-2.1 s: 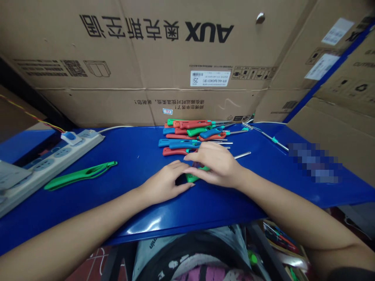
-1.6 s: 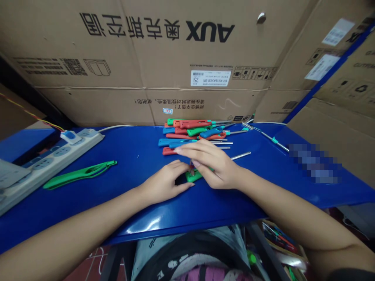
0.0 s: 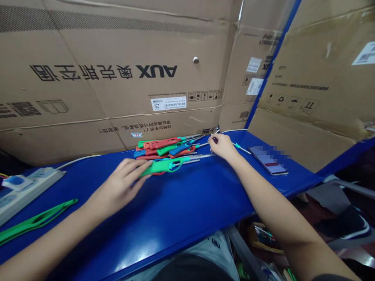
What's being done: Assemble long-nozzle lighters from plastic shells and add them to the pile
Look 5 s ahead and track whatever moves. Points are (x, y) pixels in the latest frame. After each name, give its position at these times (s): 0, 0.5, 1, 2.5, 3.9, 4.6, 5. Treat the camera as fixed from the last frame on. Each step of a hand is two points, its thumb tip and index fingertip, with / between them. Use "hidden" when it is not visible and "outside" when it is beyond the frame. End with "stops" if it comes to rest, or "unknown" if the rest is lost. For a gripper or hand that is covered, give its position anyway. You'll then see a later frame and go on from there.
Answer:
green long-nozzle lighter: (168, 165) (160, 139) stops
green plastic shell half: (34, 223) (34, 223) hidden hidden (163, 183) (174, 191) (169, 196)
green plastic shell half: (34, 219) hidden hidden hidden (167, 174) (166, 178) (165, 179)
small red screwdriver: (215, 140) (210, 152) (206, 152) hidden hidden (202, 155) (202, 155)
left hand: (148, 178)/(158, 164) (147, 145)/(149, 140) (149, 140)/(150, 139) unknown
right hand: (211, 141)/(208, 143) (210, 158)/(206, 154) (205, 156)/(202, 154) (194, 150)/(190, 149) (183, 169)/(185, 171) (183, 176)/(187, 178) (179, 187)/(188, 185)

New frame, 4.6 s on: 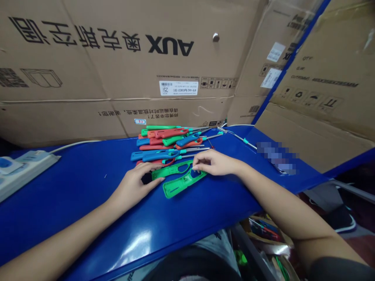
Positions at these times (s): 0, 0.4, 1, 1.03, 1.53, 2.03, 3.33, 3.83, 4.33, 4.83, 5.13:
green plastic shell half: (184, 183) (177, 188) (178, 185) (178, 185) (175, 186) (175, 185) hidden (163, 188) stops
green plastic shell half: (172, 169) (172, 170) (162, 172) stops
metal nozzle with wires and teal collar: (243, 140) (243, 140) (243, 140) (243, 140) (243, 140) (242, 138) (223, 129) (195, 155) (189, 161) (186, 173) (186, 172)
left hand: (165, 178)/(164, 167) (167, 178)/(165, 169) (169, 195)/(172, 184) (169, 194)/(172, 184) (164, 194)/(169, 186) (163, 192)/(169, 186) unknown
right hand: (193, 169)/(196, 171) (187, 179)/(196, 178) (205, 147)/(197, 144) (206, 146)/(198, 143) (222, 137)/(221, 132) (238, 138)/(242, 135) (218, 128)/(220, 130) (193, 157)/(194, 154) (188, 165)/(190, 163) (189, 173)/(188, 176) (189, 172)/(188, 176)

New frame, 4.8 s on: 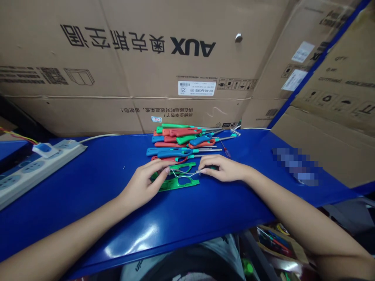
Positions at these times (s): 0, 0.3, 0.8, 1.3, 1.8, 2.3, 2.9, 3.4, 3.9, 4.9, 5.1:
metal nozzle with wires and teal collar: (201, 172) (201, 170) (197, 170) (200, 171) (199, 172) (192, 174) (195, 169) (199, 170) (201, 175) (197, 179) (197, 179)
left hand: (171, 170)/(177, 165) (174, 173)/(178, 171) (176, 173)/(180, 177) (179, 177)/(179, 177) (180, 178)/(185, 176) (185, 183)/(187, 178) (179, 171)/(179, 168) (176, 176)/(177, 173) (173, 179)/(174, 174) (174, 183)/(176, 180) (173, 182)/(176, 179)
right hand: (202, 172)/(200, 175) (201, 171)/(201, 175) (199, 171)/(197, 174) (198, 173)/(197, 175) (198, 175)/(195, 175) (196, 179)/(191, 176) (200, 172)/(196, 170) (203, 173)/(199, 172) (202, 180)/(199, 177) (203, 179)/(199, 180) (204, 180)/(200, 181)

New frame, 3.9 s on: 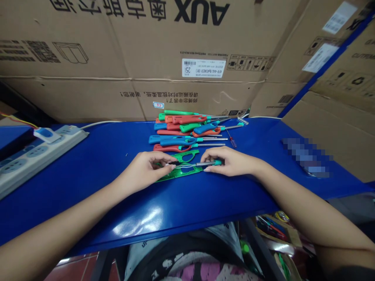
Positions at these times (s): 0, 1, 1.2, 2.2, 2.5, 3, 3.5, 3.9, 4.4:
metal nozzle with wires and teal collar: (208, 164) (204, 168) (204, 168) (203, 169) (206, 168) (202, 169) (199, 170) stops
left hand: (176, 168)/(177, 162) (177, 171)/(179, 169) (176, 170)/(179, 167) (174, 166)/(174, 169) (176, 168)/(175, 170) (180, 170)/(177, 172) stops
right hand: (206, 169)/(203, 166) (207, 168)/(203, 169) (208, 169)/(204, 170) (205, 168)/(210, 173) (206, 169)/(208, 169) (201, 170)/(203, 167) (197, 175)/(193, 166) (195, 173)/(195, 172) (196, 175)/(199, 173)

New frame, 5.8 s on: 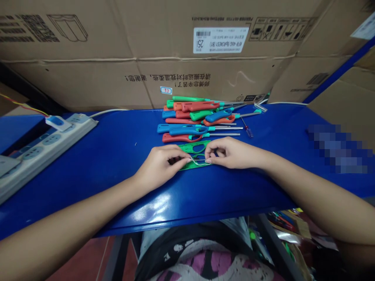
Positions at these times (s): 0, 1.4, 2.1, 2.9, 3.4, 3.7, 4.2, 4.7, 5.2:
left hand: (191, 160)/(192, 160) (190, 161)/(193, 162) (189, 170)/(192, 163) (186, 171)/(187, 164) (184, 172)/(183, 170) (187, 171)/(190, 161) (184, 173)/(196, 166) stops
right hand: (208, 162)/(208, 162) (206, 165)/(209, 161) (200, 161)/(199, 160) (203, 160)/(198, 161) (202, 165)/(197, 160) (203, 166)/(205, 163) (206, 163)/(208, 161) (211, 164)/(207, 167) (210, 161)/(204, 163)

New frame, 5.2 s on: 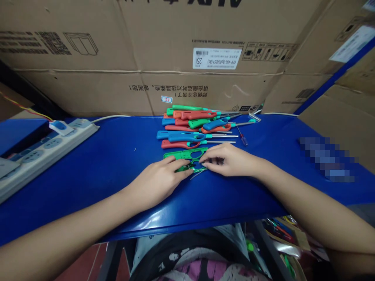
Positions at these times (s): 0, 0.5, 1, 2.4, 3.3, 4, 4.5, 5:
small teal plastic trigger: (252, 121) (252, 121) hidden (233, 149) (224, 153) (195, 164) (189, 168) (188, 169)
left hand: (183, 177)/(194, 172) (186, 178)/(195, 171) (181, 174)/(190, 164) (183, 173)/(186, 174) (185, 173)/(189, 169) (184, 175)/(187, 164) (184, 176)/(186, 168) (185, 177)/(186, 168)
right hand: (206, 167)/(201, 169) (199, 166)/(198, 169) (228, 128)/(219, 120) (232, 143)/(236, 144) (226, 159)/(232, 156) (204, 166)/(203, 167) (196, 169)/(196, 172) (198, 171)/(198, 173)

